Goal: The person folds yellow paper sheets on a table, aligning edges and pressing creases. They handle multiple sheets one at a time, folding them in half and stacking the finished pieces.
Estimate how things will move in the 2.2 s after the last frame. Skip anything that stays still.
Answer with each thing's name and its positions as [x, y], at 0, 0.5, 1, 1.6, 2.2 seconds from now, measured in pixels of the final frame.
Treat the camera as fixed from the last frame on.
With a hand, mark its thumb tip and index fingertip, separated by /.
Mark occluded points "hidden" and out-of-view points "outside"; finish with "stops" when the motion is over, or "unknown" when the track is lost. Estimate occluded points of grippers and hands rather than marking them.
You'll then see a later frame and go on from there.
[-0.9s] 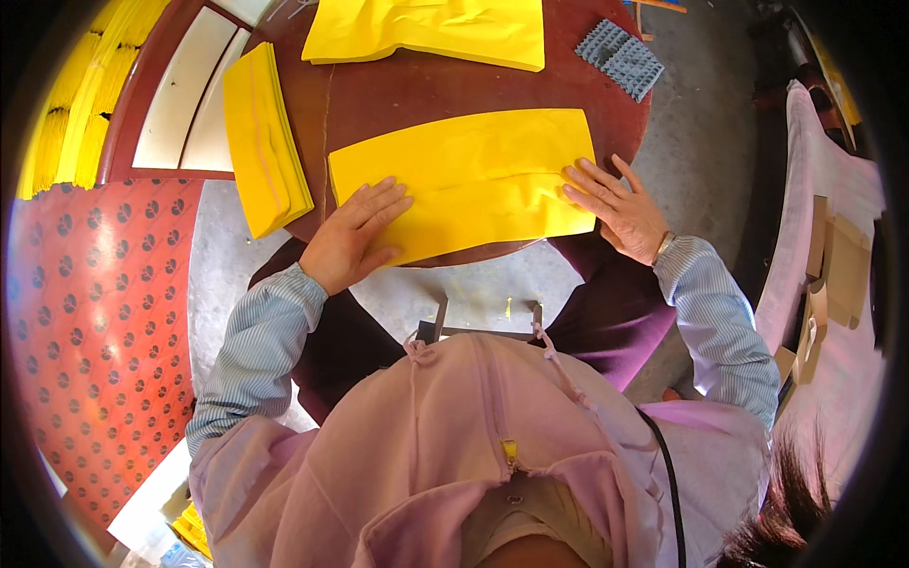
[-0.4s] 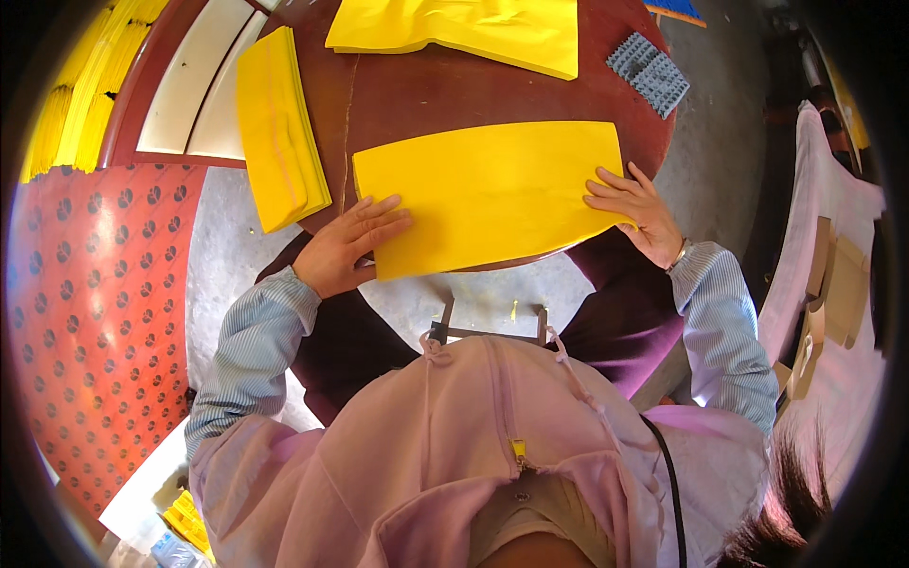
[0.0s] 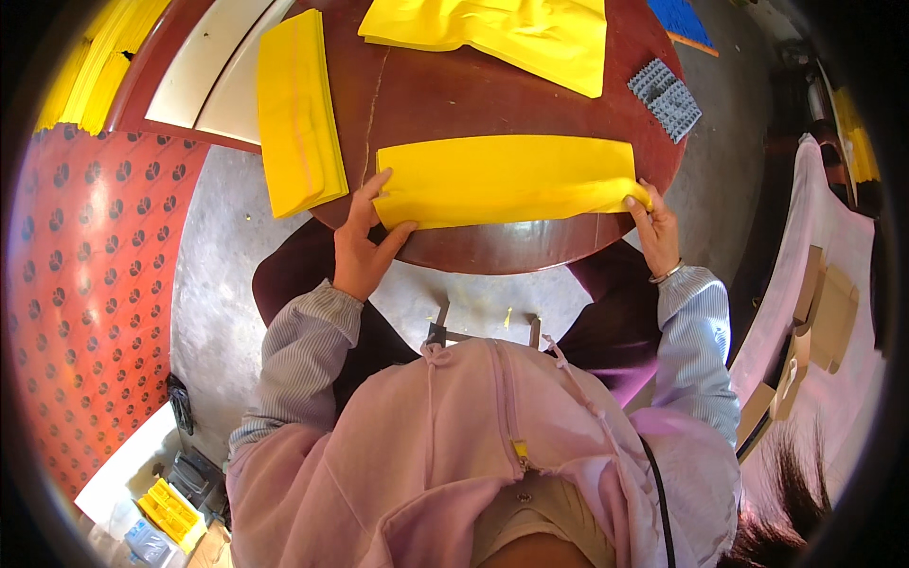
left hand: [411, 229]/[388, 176] [404, 207]/[365, 160] [402, 197]/[360, 141] [438, 182]/[451, 134] [525, 191]/[494, 130]
right hand: [628, 199]/[623, 189] [616, 202]/[624, 191] [611, 194]/[625, 183] stops

